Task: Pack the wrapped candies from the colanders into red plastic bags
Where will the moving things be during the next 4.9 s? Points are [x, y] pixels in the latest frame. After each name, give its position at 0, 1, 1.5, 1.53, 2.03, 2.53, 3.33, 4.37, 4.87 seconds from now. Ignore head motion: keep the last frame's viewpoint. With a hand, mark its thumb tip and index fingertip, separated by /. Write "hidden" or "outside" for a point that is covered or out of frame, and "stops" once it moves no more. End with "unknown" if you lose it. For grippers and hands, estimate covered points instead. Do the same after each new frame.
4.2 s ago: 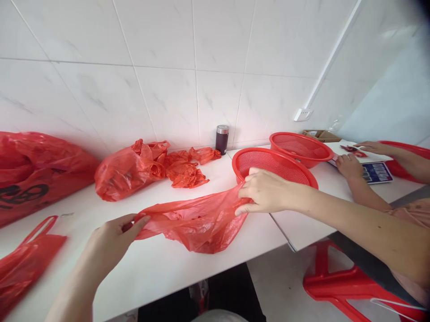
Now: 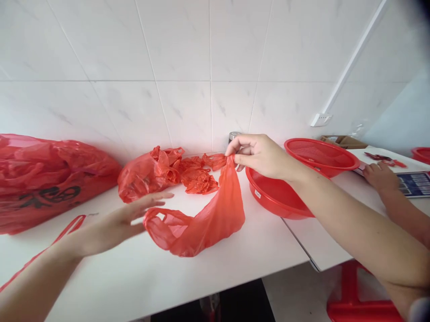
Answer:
red plastic bag: [205, 219] [192, 241] [187, 231] [188, 231] [190, 229] [198, 222] [195, 216] [72, 222] outside
left hand: [156, 228]/[167, 202] [186, 189]/[194, 210] [174, 212]/[183, 211] [171, 211]/[181, 208] [155, 236]/[163, 235] [181, 206]/[183, 211] [170, 212]/[166, 218] [71, 211]/[75, 208] outside
right hand: [231, 160]/[226, 160] [186, 185]/[188, 188] [188, 193]/[180, 191] [187, 195]/[180, 193] [222, 198]/[225, 206] [207, 198]/[206, 199] [225, 193]/[224, 193] stops

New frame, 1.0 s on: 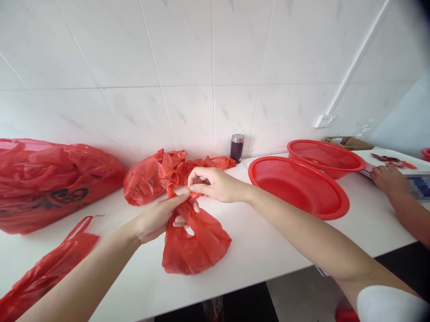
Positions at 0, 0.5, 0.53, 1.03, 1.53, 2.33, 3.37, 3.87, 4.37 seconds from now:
red plastic bag: [195, 241] [190, 232] [191, 232] [193, 230] [201, 223] [198, 218] [86, 220] outside [56, 239]
left hand: [190, 191]/[197, 211] [178, 214]/[186, 213] [175, 212]/[184, 210] [159, 237]/[167, 236] [185, 208]/[186, 213] [174, 213]/[170, 219] [81, 211]/[85, 208] [14, 275]/outside unknown
right hand: [190, 187]/[191, 190] [191, 194]/[184, 193] [191, 196]/[183, 194] [225, 200]/[228, 208] [210, 199]/[209, 201] [227, 195]/[226, 195] [227, 193]/[228, 196] [225, 194]/[227, 197] [215, 191]/[214, 186]

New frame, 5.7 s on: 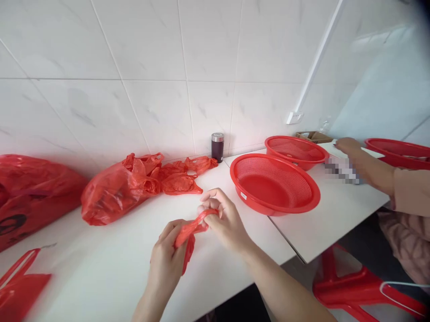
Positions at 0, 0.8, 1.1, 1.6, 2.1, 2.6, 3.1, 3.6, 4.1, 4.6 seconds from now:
red plastic bag: [189, 237] [191, 257] [189, 245] [184, 204] [199, 221] [182, 256] [199, 266] [197, 269] [199, 271] [204, 267]
red plastic colander: [296, 152] [296, 152] [296, 152] [296, 152] [296, 152] [253, 164] [254, 198] stops
handful of wrapped candies: hidden hidden hidden hidden hidden [261, 169] [261, 207] [270, 210] [267, 213] [278, 204]
small red wrapped candy: hidden hidden hidden hidden hidden [233, 169] [238, 184] stops
left hand: [188, 230]/[195, 226] [152, 234]/[149, 227] [169, 227]/[175, 216] [136, 230]/[146, 222] [165, 242]/[175, 215] [152, 249]/[154, 229] [159, 250]/[163, 232] [160, 250]/[164, 233] [160, 254]/[161, 234] [165, 252]/[166, 229]
right hand: [197, 213]/[199, 208] [214, 216]/[208, 215] [204, 234]/[194, 227] [235, 201]/[225, 181] [237, 215]/[224, 192] [246, 190]/[244, 178] [241, 193]/[238, 178] [269, 217]/[257, 205] [273, 224]/[254, 199] [277, 208]/[271, 201]

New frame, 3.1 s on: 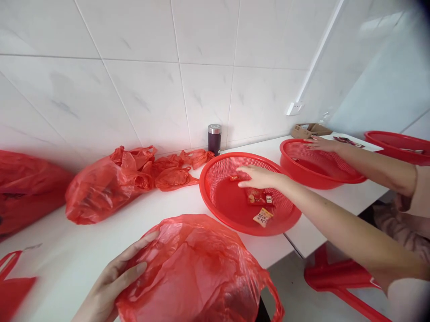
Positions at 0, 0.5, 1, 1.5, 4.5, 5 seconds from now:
red plastic bag: [195, 271] [193, 274] [195, 276] [200, 272] [197, 253] [179, 248]
handful of wrapped candies: [260, 203] [269, 206] [266, 208] [277, 199] [201, 231] [193, 244]
left hand: [149, 257]/[154, 234] [151, 256]/[156, 234] [150, 260]/[153, 236] [156, 259]/[158, 230] [154, 261]/[155, 263] [113, 262]/[122, 255]
right hand: [239, 189]/[236, 173] [267, 212]/[255, 200] [272, 220]/[252, 194] [276, 203]/[269, 196] [229, 194]/[222, 190] [230, 253]/[229, 237]

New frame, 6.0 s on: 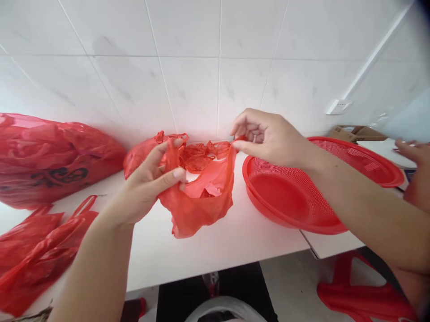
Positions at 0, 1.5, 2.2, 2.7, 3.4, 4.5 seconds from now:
red plastic bag: [200, 197] [200, 212] [194, 207] [198, 201] stops
left hand: [184, 170]/[183, 142] [196, 186]/[198, 186] [168, 201]/[169, 212] [190, 186]/[190, 191] [190, 184]/[185, 186] [185, 178]/[180, 174]
right hand: [234, 145]/[231, 140] [207, 178]/[199, 177] [224, 181]/[226, 189] [215, 184]/[217, 185] [217, 179]/[218, 179] [221, 174]/[221, 177]

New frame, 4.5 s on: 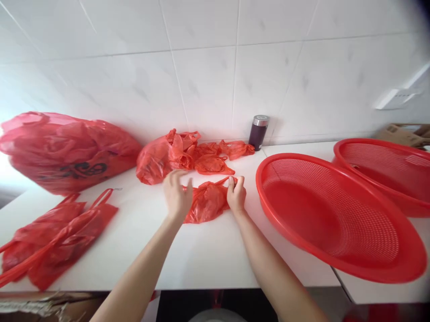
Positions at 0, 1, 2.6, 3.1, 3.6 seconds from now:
red plastic bag: [206, 201] hidden [106, 216] stops
red plastic bag: [238, 148] [238, 148] [230, 140] [214, 197] [221, 223]
right hand: [231, 178]/[231, 181] [223, 182]/[221, 177] [235, 137]/[233, 136] [231, 194]/[226, 190] [239, 224]/[239, 217]

